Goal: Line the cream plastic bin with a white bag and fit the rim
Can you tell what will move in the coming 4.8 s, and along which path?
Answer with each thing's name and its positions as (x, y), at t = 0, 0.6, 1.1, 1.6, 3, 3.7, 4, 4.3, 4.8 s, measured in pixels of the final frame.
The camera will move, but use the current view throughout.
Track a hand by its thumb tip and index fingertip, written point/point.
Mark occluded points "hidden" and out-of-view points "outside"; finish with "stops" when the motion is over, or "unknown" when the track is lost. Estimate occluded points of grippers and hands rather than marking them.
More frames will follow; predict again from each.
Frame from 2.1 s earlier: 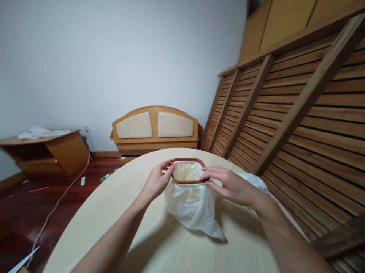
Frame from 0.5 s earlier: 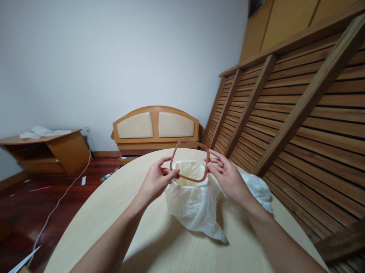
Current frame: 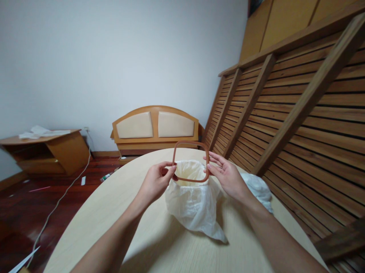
brown plastic rim: (190, 162) (190, 166) (191, 170) (191, 170) (191, 175) (192, 179) (192, 180) stops
cream plastic bin: (189, 191) (189, 191) (189, 191) (189, 191) (191, 191) (191, 194) (192, 195) (193, 196) (194, 198)
white plastic bag: (194, 205) (194, 205) (194, 205) (194, 205) (195, 207) (194, 212) (196, 214) (197, 215) (199, 218)
left hand: (179, 166)/(179, 168) (178, 170)/(175, 159) (180, 169)/(180, 166) (182, 168)/(182, 167) (177, 180)/(179, 163) (178, 184)/(185, 165) (187, 187)/(187, 164) (192, 196)/(189, 165) (190, 196)/(187, 167)
right hand: (206, 164)/(205, 152) (203, 166)/(201, 156) (194, 180)/(193, 162) (195, 181)/(197, 161) (199, 182)/(198, 168) (199, 191)/(196, 167) (201, 194)/(195, 164) (203, 195)/(195, 165) (200, 197)/(194, 171)

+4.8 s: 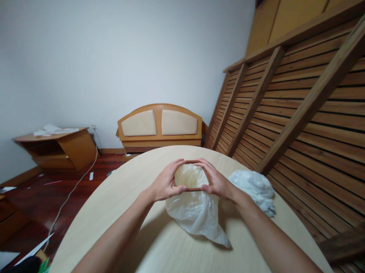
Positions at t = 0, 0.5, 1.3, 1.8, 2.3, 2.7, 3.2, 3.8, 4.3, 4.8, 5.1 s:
brown plastic rim: (192, 175) (191, 165) (212, 151) (221, 144) (225, 145) (225, 145) (225, 145) (224, 144) (211, 154) (194, 188) (198, 226)
cream plastic bin: (192, 190) (190, 184) (210, 165) (218, 157) (222, 158) (222, 158) (222, 158) (221, 156) (209, 167) (192, 195) (191, 216)
white plastic bag: (196, 209) (197, 195) (211, 169) (217, 158) (220, 158) (220, 158) (220, 158) (217, 156) (204, 168) (185, 195) (174, 203)
left hand: (188, 189)/(187, 162) (184, 179)/(179, 162) (184, 190)/(182, 178) (184, 191)/(185, 184) (185, 196)/(186, 187) (187, 202)/(187, 186) (186, 200)/(187, 185) (186, 201)/(187, 186) (194, 199)/(179, 171) (205, 221)/(177, 184) (200, 249)/(174, 204)
right hand: (198, 190)/(193, 166) (193, 181)/(186, 177) unknown

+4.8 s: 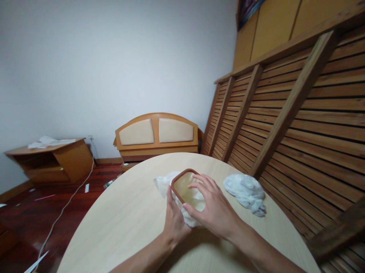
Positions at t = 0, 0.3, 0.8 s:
brown plastic rim: (189, 190) (194, 221) (193, 222)
cream plastic bin: (189, 197) (188, 215) (187, 217)
white plastic bag: (182, 197) (173, 204) (170, 205)
left hand: (201, 220)/(175, 188) (197, 244)/(173, 204) (191, 237)/(173, 210)
right hand: (185, 207)/(187, 189) (179, 226)/(185, 185) (183, 227)/(184, 192)

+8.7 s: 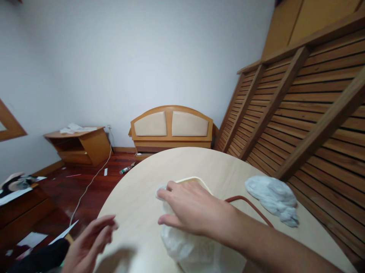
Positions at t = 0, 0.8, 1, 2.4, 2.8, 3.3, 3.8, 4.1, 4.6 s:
white plastic bag: (191, 237) (191, 219) (190, 210) hidden (207, 186) (214, 174) (177, 200) (176, 213) (177, 251)
left hand: (123, 216)/(125, 204) (171, 222)/(176, 208) (161, 184)/(161, 179) (229, 159)/(208, 135) (167, 154)/(174, 150) (197, 204)/(173, 151) (158, 197)/(161, 187) (150, 206)/(146, 188) (171, 214)/(170, 199)
right hand: (163, 218)/(164, 203) (196, 181)/(191, 179) (207, 177)/(205, 174) (217, 124)/(184, 108) (213, 189)/(210, 141) (222, 198)/(214, 185) (199, 219)/(184, 193) outside/(182, 231) outside/(177, 236)

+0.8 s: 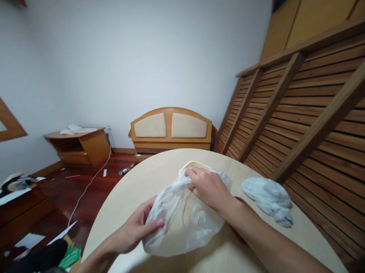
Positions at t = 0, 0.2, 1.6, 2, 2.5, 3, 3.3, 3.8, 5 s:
white plastic bag: (185, 216) (185, 208) hidden (197, 184) (203, 174) (173, 198) (172, 211) (174, 248) (185, 237)
left hand: (167, 219)/(173, 207) (159, 184)/(158, 179) (214, 160)/(200, 138) (164, 155)/(170, 152) (189, 201)/(169, 153) (155, 195)/(159, 186) (148, 204)/(144, 188) (168, 213)/(167, 199) (190, 235)/(188, 228)
right hand: (193, 182)/(188, 179) (203, 178)/(201, 175) (203, 131)/(176, 116) (206, 188)/(203, 144) (209, 195)/(204, 183) (193, 216)/(179, 192) (190, 269)/(178, 228) outside/(174, 234) (188, 271)/(177, 227)

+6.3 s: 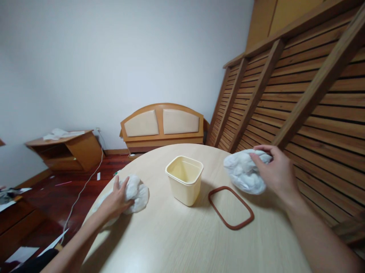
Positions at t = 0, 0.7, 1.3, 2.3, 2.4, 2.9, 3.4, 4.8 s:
white plastic bag: (123, 199) (115, 200) stops
white plastic bag: (247, 171) (196, 215) (180, 188) (189, 185) (182, 184) (165, 176) (198, 186) (173, 181)
left hand: (133, 201)/(131, 179) (203, 181)/(202, 167) (197, 183)/(191, 172) (197, 184)/(192, 167) (190, 173)/(183, 168) (174, 160)/(170, 146) (204, 191)/(199, 185) (166, 154)/(166, 155)
right hand: (251, 153)/(253, 149) (199, 176)/(196, 155) (193, 177)/(185, 165) (196, 167)/(191, 157) (195, 170)/(190, 163) (182, 173)/(178, 172) (208, 145)/(198, 145) (200, 149)/(197, 149)

